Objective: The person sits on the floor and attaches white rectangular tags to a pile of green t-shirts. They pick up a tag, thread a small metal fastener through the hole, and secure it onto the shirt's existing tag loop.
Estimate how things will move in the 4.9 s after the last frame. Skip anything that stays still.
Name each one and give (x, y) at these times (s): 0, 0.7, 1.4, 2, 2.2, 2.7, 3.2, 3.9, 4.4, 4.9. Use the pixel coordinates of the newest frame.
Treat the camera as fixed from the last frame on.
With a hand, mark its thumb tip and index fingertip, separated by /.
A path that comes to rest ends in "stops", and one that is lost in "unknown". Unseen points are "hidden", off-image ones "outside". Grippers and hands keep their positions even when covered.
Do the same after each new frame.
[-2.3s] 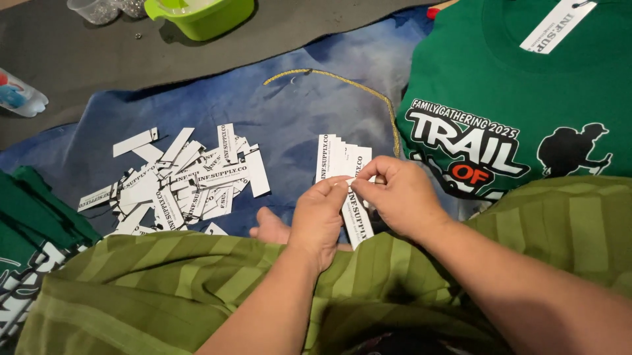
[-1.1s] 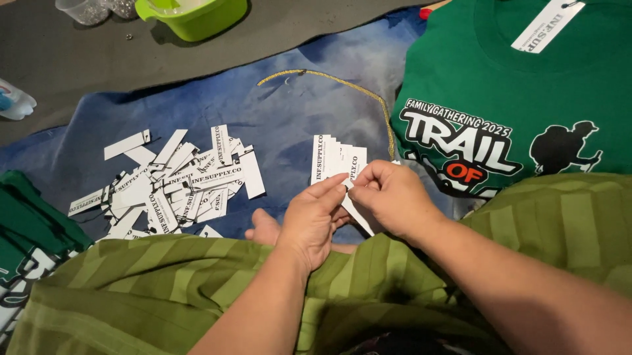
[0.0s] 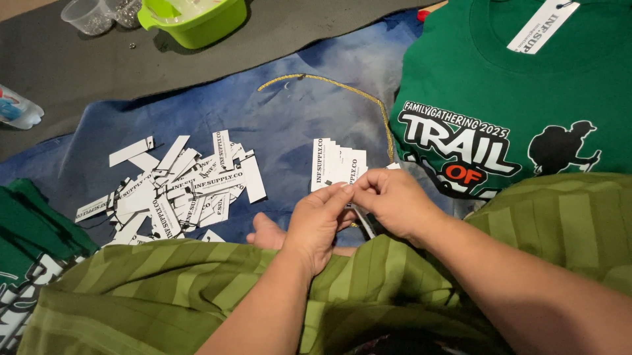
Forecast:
white rectangular hang tag: (362, 217) (358, 215) (348, 218) (349, 219) (352, 211) (355, 212) (358, 216) (351, 217) (351, 218) (344, 217)
black string tag fastener: (351, 189) (351, 189) (342, 192) (345, 190) (346, 185) (344, 186) (341, 185) (338, 185) (342, 188) (344, 186)
left hand: (352, 188)/(349, 185) (341, 192)/(346, 188) (328, 192)/(335, 182) (328, 192)/(337, 183) (329, 189)/(335, 181) (334, 182)/(347, 185) (342, 180)/(349, 187) (348, 186)/(349, 182) (348, 190)/(353, 184) (336, 182)/(337, 183)

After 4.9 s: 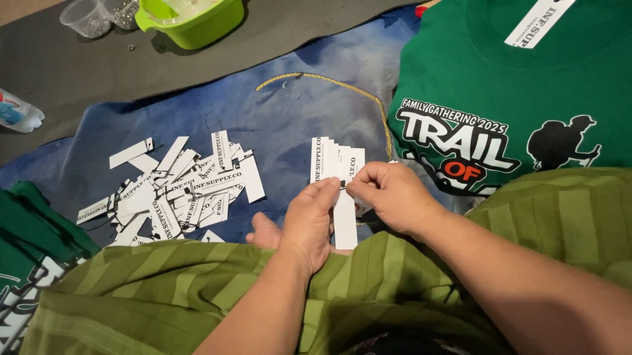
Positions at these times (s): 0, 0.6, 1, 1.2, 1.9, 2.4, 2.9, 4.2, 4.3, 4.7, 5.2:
white rectangular hang tag: (345, 216) (343, 218) (343, 215) (345, 217) (341, 216) (341, 218) (343, 218) (350, 229) (352, 229) (354, 223) (354, 224)
black string tag fastener: (344, 184) (342, 183) (340, 182) (341, 182) (344, 184) (342, 185) (340, 187) (327, 187) (328, 186) hidden hidden
left hand: (336, 180)/(337, 182) (334, 184)/(335, 183) (335, 186)/(341, 182) (351, 182)/(356, 188) (331, 182)/(340, 184) (339, 177)/(359, 191) (330, 179)/(342, 186) (339, 189)/(344, 181) (334, 188)/(343, 182) (339, 186)/(336, 180) (340, 186)/(339, 179)
right hand: (355, 187)/(356, 195) (354, 186)/(353, 193) (351, 186)/(349, 191) (345, 192)/(343, 194) (353, 188)/(352, 190) (344, 199)/(346, 199) (356, 189)/(354, 188) (339, 195)/(336, 189) (342, 198)/(339, 190) (346, 197)/(347, 197) (346, 199)/(348, 198)

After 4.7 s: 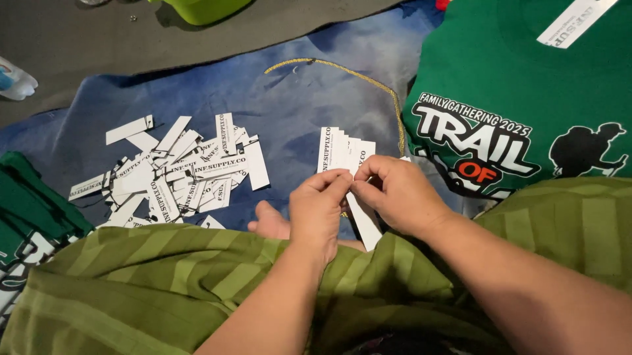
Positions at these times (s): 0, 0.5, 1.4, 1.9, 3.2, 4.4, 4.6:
white rectangular hang tag: (362, 216) (363, 217) (365, 216) (365, 213) (132, 133) stops
black string tag fastener: hidden hidden (348, 186) (345, 185) (117, 140) stops
left hand: (352, 177)/(348, 171) (352, 177)/(351, 170) (338, 179)/(343, 178) (345, 182)/(345, 191) (332, 183)/(329, 189) (312, 175)/(315, 179) (367, 204)/(338, 183)
right hand: (358, 189)/(359, 189) (358, 191)/(360, 191) (360, 187)/(360, 187) (363, 180)/(361, 183) (373, 205)/(369, 195) (406, 138)/(417, 152) (396, 146)/(410, 158)

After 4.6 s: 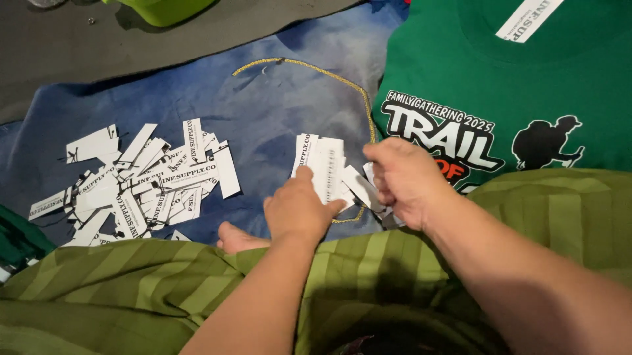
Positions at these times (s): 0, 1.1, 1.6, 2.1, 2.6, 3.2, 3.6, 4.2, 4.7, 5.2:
white rectangular hang tag: (330, 173) (317, 163) (317, 171) (302, 164) (338, 194) (334, 198) (326, 167) (334, 171) (323, 200) (327, 181)
black string tag fastener: hidden hidden hidden hidden hidden (347, 173) (337, 183) (324, 199) stops
left hand: (339, 205)/(310, 185) (315, 187)/(311, 169) (312, 177)/(307, 184) (294, 181)/(291, 171) (323, 205)/(322, 193) (333, 208)/(330, 192) (312, 193)/(308, 181) (319, 197)/(317, 189) stops
right hand: (362, 146)/(375, 157) (354, 171)/(350, 173) (353, 176)/(350, 177) (351, 180)/(346, 179) (364, 172)/(359, 172) (355, 174)/(349, 174) (362, 178)/(363, 185) (337, 203)/(335, 206) (334, 193)/(323, 194) (337, 198)/(343, 206)

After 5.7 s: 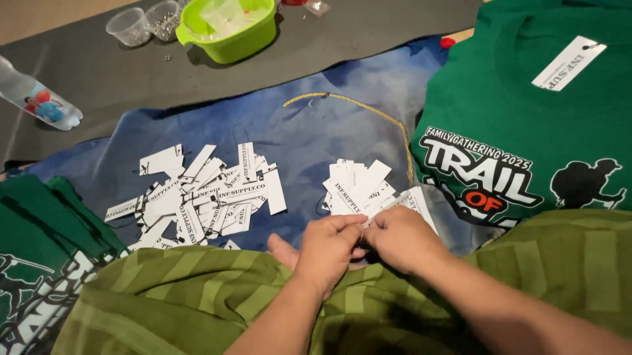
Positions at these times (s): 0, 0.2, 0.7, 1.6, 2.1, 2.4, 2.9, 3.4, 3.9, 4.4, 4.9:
white rectangular hang tag: (380, 209) (383, 208) (370, 211) (362, 223) (336, 223) (338, 237) (337, 234) (333, 232) (329, 230) (325, 228) (319, 197)
black string tag fastener: (364, 227) (363, 227) (362, 226) (352, 216) (346, 210) (343, 209) hidden hidden hidden hidden hidden
left hand: (357, 226)/(362, 221) (358, 233)/(366, 225) (356, 229)/(359, 221) (382, 234)/(379, 214) (329, 203)/(332, 199) (329, 210)/(334, 203) (335, 209)/(352, 225) (336, 219)/(347, 230) (334, 198)/(347, 211) (303, 193)/(314, 197) (310, 204)/(323, 210)
right hand: (374, 232)/(381, 249) (369, 229)/(381, 250) (370, 231)/(379, 247) (373, 217)/(366, 225) (352, 229)/(356, 218) (360, 216)/(358, 222) (336, 220)/(340, 228) (351, 212)/(353, 219) (352, 207)/(358, 219) (348, 200)/(348, 211) (329, 204)/(326, 212)

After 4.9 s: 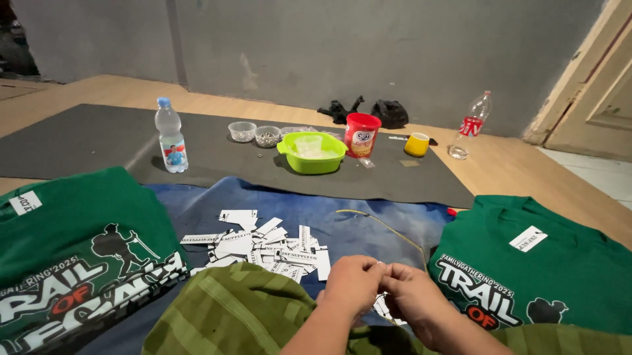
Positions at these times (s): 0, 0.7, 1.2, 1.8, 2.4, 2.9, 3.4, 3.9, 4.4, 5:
white rectangular hang tag: (379, 268) (383, 291) (385, 308) (381, 314) (382, 321) stops
left hand: (380, 266)/(383, 276) (385, 274)/(390, 275) (388, 280)/(390, 277) (388, 289)/(387, 298) (383, 287)/(384, 291) (379, 288)/(382, 294) (390, 285)/(389, 298) (384, 293)/(387, 300) (370, 289)/(373, 293) (382, 289)/(385, 290)
right hand: (380, 279)/(376, 284) (388, 282)/(390, 294) (396, 290)/(393, 293) (393, 302)/(388, 306) (395, 301)/(391, 307) (395, 299)/(392, 305) (389, 296)/(385, 298) (388, 304)/(383, 306) (388, 301)/(386, 307) (385, 305)/(380, 308)

